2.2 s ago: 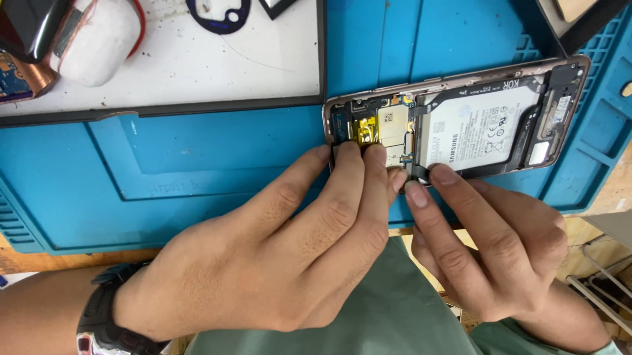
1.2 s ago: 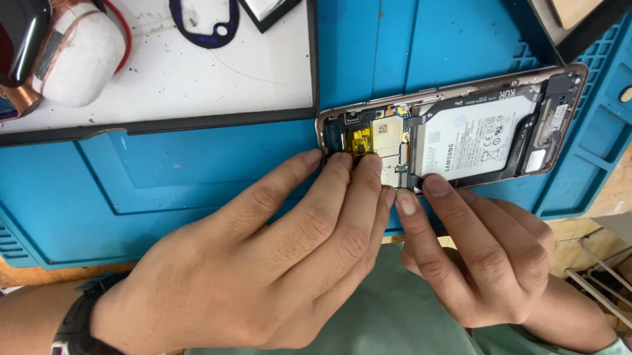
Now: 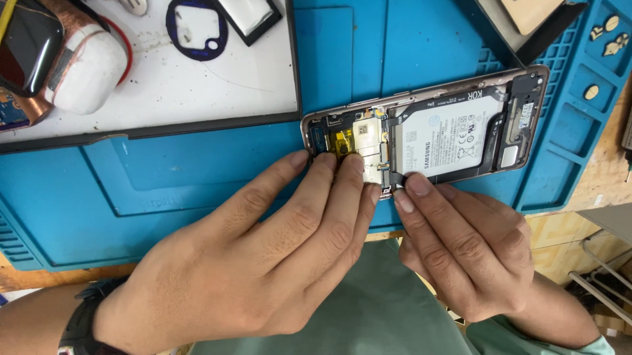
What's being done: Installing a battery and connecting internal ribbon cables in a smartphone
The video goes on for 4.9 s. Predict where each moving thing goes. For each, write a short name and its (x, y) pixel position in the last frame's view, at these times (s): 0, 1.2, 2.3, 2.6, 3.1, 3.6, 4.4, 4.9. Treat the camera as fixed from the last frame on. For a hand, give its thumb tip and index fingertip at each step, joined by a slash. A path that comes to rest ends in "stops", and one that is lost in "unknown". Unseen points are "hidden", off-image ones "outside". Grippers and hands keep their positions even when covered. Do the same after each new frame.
opened smartphone with exposed battery: (426, 136) (404, 154) (498, 329) outside outside (490, 346) (487, 340) (484, 330)
left hand: (351, 246)/(371, 190) outside outside outside outside outside outside outside
right hand: (415, 225)/(401, 197) (440, 235)/(450, 109) outside/(610, 334) outside outside outside/(575, 354) outside/(574, 349) outside/(563, 322)

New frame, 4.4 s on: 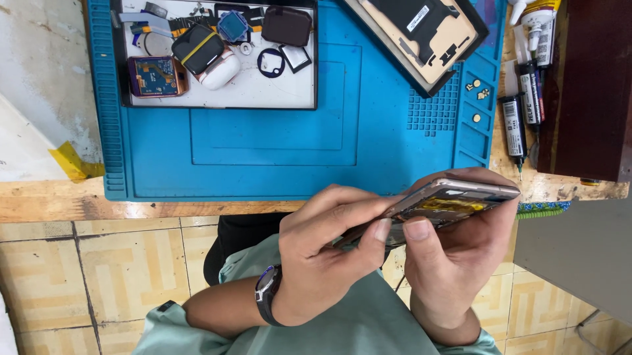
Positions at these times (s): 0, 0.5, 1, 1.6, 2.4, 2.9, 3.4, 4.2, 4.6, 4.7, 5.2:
opened smartphone with exposed battery: (430, 213) (429, 214) (425, 212) (425, 206) (426, 206) (430, 205) (429, 201) (418, 199) stops
left hand: (384, 218)/(389, 202) (385, 222)/(388, 205) (383, 221)/(387, 206) (385, 214)/(390, 199) (385, 213)/(390, 197) (388, 212)/(391, 196) (388, 214)/(393, 190) (388, 195)/(390, 187) (390, 194)/(391, 190) (390, 194)/(391, 190) (386, 193)/(388, 183)
right hand: (416, 218)/(458, 181) (411, 215)/(457, 180) (408, 213)/(455, 182) (407, 203)/(457, 179) (405, 204)/(455, 184) (408, 198)/(458, 178) (408, 197)/(459, 175) (410, 189)/(438, 151) (406, 193)/(441, 151) (405, 193)/(441, 153) (402, 191)/(436, 155)

